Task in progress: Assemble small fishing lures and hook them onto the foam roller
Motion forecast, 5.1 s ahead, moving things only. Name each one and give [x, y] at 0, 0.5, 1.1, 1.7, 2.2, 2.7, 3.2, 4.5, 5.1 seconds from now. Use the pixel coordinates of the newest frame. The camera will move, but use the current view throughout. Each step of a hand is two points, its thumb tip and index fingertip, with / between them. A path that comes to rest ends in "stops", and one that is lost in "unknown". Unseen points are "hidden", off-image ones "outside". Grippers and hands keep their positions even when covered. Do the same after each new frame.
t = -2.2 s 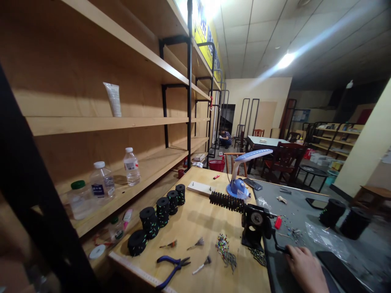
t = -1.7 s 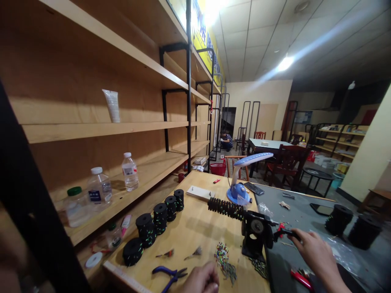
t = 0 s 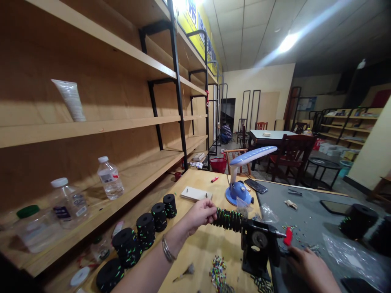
black ribbed foam roller: [227, 219] [223, 220] [219, 219] [220, 219] [221, 218] [221, 218] [220, 217] [212, 212] [216, 213]
black winder crank handle: [287, 254] [286, 252] [287, 253] [287, 254] [287, 258] [289, 264] hidden [279, 249] [279, 249]
left hand: [220, 208]/[214, 210] [223, 204]/[217, 205] [223, 222]/[217, 225] [222, 236]/[217, 236] [220, 245]/[215, 255] [221, 238]/[217, 247] [217, 233]/[212, 240] [213, 220]/[210, 227] [218, 233]/[215, 241]
right hand: [293, 255]/[287, 252] [293, 255]/[287, 251] [294, 256]/[286, 252] [293, 256]/[287, 251] [295, 261]/[289, 257] [296, 266]/[291, 263] [279, 244]/[276, 237] [219, 212]/[217, 218] [230, 213]/[225, 209]

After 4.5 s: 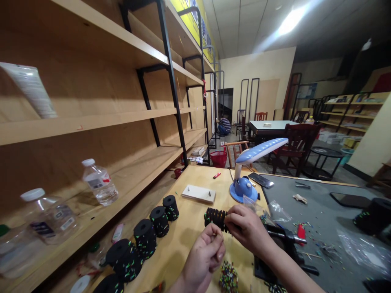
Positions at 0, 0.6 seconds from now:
left hand: [223, 233]/[219, 239] [230, 247]/[226, 254]
right hand: [228, 219]/[226, 225] [242, 220]/[235, 215]

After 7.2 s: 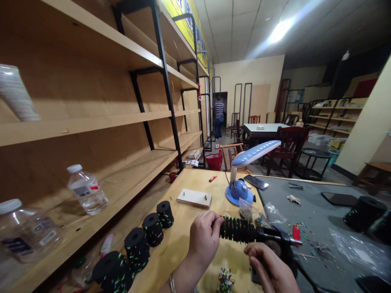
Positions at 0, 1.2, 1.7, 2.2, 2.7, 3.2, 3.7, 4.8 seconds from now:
black ribbed foam roller: [235, 230] [224, 224] stops
left hand: [218, 217]/[220, 227] [216, 224]/[221, 232] [216, 223]/[220, 230] [215, 223]/[219, 231] [215, 223]/[220, 232] [215, 223]/[219, 231] [215, 222]/[220, 230] [214, 232]/[220, 238]
right hand: [252, 258]/[251, 264] [230, 226]/[229, 230] [230, 230]/[230, 232] [230, 230]/[231, 231] [227, 229]/[229, 230] [225, 228]/[226, 229] [228, 227]/[227, 227] [227, 222]/[224, 216]

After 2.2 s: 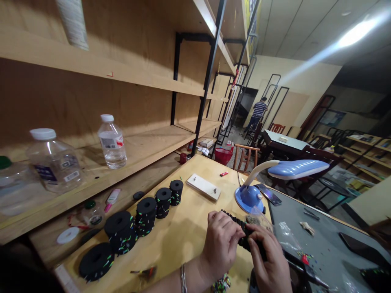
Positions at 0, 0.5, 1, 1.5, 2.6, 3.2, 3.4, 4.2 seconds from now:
left hand: [238, 229]/[240, 239] [238, 229]/[240, 240] [238, 228]/[240, 238] [239, 228]/[243, 238] [234, 237]/[239, 246] [235, 238]/[240, 247] [231, 250]/[237, 257] [232, 244]/[235, 235]
right hand: [250, 241]/[249, 242] [247, 239]/[247, 239] [245, 237]/[244, 237] [249, 237]/[246, 236] [248, 231]/[244, 223] [247, 232]/[243, 223] [249, 232]/[243, 223] [251, 256]/[254, 235]

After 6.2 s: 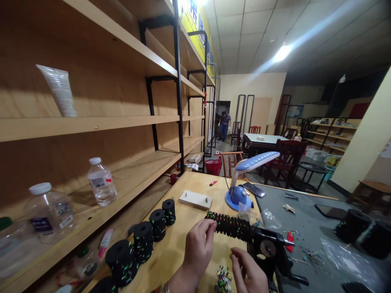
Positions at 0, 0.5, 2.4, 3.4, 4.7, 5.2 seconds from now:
left hand: [213, 224]/[217, 229] [210, 238]/[213, 244] outside outside outside outside
right hand: [234, 258]/[231, 253] [218, 228]/[218, 240] unknown

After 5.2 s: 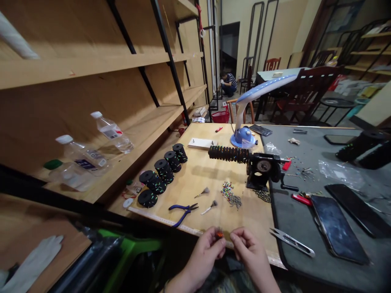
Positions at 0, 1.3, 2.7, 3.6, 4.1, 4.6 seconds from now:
orange-tied bundle of hooks: [220, 235] [212, 236] [213, 239] [214, 242] [217, 242] [213, 245]
left hand: [227, 237]/[223, 239] [216, 239]/[216, 242] [214, 242]/[215, 244] [214, 244]/[217, 246] [218, 246]/[220, 250] [228, 260]/[222, 246]
right hand: [231, 233]/[232, 241] [229, 245]/[225, 241] [222, 238]/[225, 251] [221, 237]/[221, 242] [224, 232]/[225, 243] [227, 232]/[229, 243]

